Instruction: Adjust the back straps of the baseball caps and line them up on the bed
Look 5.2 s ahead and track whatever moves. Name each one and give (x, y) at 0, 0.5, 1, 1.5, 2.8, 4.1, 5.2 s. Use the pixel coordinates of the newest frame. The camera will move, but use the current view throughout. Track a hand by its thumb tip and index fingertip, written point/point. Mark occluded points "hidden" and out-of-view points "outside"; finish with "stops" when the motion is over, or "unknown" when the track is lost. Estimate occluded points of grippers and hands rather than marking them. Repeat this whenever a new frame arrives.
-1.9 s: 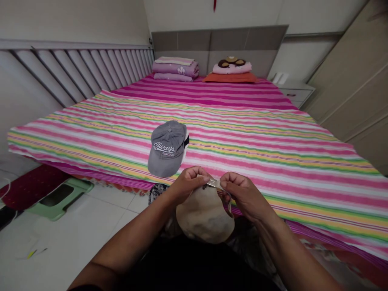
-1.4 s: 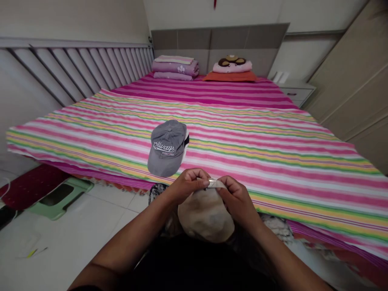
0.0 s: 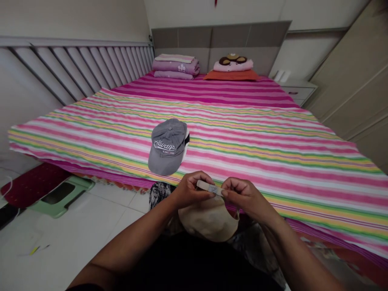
beige baseball cap: (209, 219) (208, 219) (212, 219) (226, 216) (216, 220) (216, 223) (211, 217)
left hand: (214, 196)/(212, 185) (214, 196)/(214, 184) (225, 195)/(235, 175) (230, 187)/(230, 186) (229, 193)/(224, 192) (227, 194)/(219, 190) (225, 183)/(222, 191)
right hand: (220, 191)/(224, 195) (218, 188)/(221, 191) (228, 186)/(233, 193) (240, 182)/(243, 191) (234, 191)/(234, 196) (229, 198)/(233, 203) (232, 190)/(233, 200)

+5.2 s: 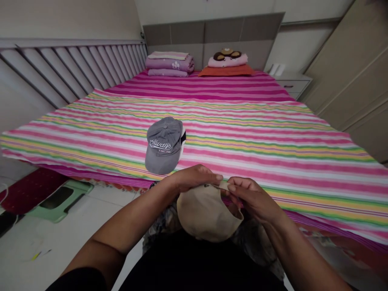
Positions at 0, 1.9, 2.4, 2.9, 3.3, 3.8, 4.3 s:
beige baseball cap: (208, 213) (240, 194) (244, 193) (231, 190) (249, 177) (289, 136) (286, 144)
left hand: (220, 178)/(219, 187) (205, 155)/(220, 156) (206, 152)/(230, 161) (195, 153)/(216, 159) (202, 151)/(222, 150) (211, 165)/(217, 165) (212, 168)/(218, 167)

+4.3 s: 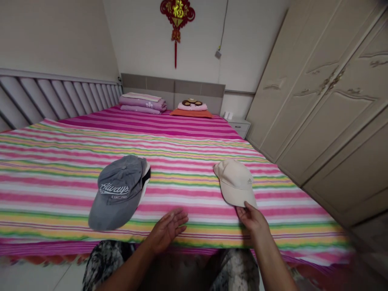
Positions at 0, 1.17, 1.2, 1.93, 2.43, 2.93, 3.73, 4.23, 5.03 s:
beige baseball cap: (235, 182) (248, 187) (248, 187) (238, 193) stops
gray baseball cap with white lettering: (118, 191) (118, 191) (118, 191) (118, 191) (117, 191) (151, 215) (179, 243) (179, 241) (183, 254)
left hand: (175, 212)/(182, 209) (176, 216)/(181, 212) (176, 216)/(181, 212) (133, 229)/(137, 227) (107, 221)/(103, 216) (145, 252)/(150, 227) (128, 213)/(153, 205) (140, 222)/(160, 209) (150, 227)/(162, 214)
right hand: (242, 201)/(247, 198) (258, 206)/(260, 204) (258, 206)/(260, 205) (176, 265)/(179, 267) (174, 270)/(177, 272) (200, 231)/(183, 239) (202, 231)/(194, 221) (206, 230)/(200, 223) (220, 243)/(213, 237)

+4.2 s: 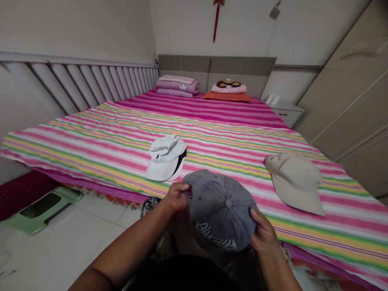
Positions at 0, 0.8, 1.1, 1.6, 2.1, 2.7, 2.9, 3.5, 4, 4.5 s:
gray baseball cap with white lettering: (221, 210) (226, 221) (230, 229) (217, 238) (215, 242) (213, 240) (211, 240) (210, 240) (209, 240) (209, 236)
left hand: (188, 187)/(202, 180) (199, 192)/(206, 184) (202, 184)/(211, 182) (212, 194)/(214, 195) (215, 200)/(218, 204) (216, 206)/(217, 202) (216, 205)/(217, 202) (217, 207)/(216, 202) (219, 210)/(217, 206) (218, 204)/(215, 209)
right hand: (250, 208)/(242, 201) (267, 222)/(257, 215) (283, 216)/(252, 203) (271, 202)/(254, 201) (246, 209)/(236, 206) (231, 206)/(231, 212) (228, 205)/(231, 215) (221, 209)/(222, 218) (221, 213)/(227, 210) (220, 209)/(222, 205)

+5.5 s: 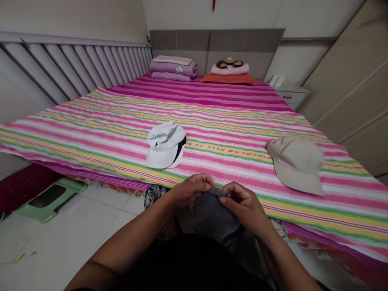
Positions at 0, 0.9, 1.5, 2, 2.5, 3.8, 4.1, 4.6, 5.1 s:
left hand: (214, 189)/(214, 188) (219, 195)/(216, 197) (218, 195)/(216, 196) (220, 192)/(218, 193) (219, 192)/(221, 194) (220, 195)/(216, 194) (220, 194)/(216, 194) (218, 193)/(214, 191) (216, 190)/(215, 191)
right hand: (220, 198)/(224, 196) (227, 186)/(228, 191) (224, 184)/(225, 190) (229, 178)/(230, 183) (232, 175)/(231, 184) (225, 184)/(227, 190) (225, 186)/(229, 193) (221, 185)/(226, 192) (220, 183)/(227, 191)

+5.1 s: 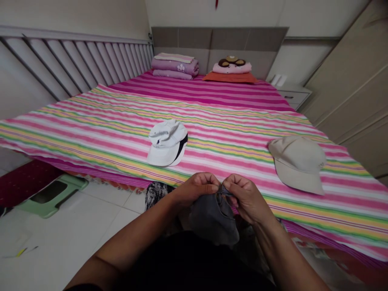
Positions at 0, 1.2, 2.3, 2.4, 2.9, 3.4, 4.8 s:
gray baseball cap with white lettering: (213, 218) (212, 215) (217, 216) (217, 217) (219, 218) (219, 219) (221, 226)
left hand: (218, 187)/(217, 188) (220, 189)/(218, 188) (220, 185)/(219, 188) (220, 187)/(219, 188) (215, 180)/(214, 183) (218, 190)/(209, 191) (227, 205)/(220, 193)
right hand: (223, 180)/(229, 189) (223, 188)/(224, 188) (241, 183)/(237, 183) (226, 189)/(224, 179) (224, 193)/(222, 186) (225, 192)/(222, 187) (231, 191)/(235, 187)

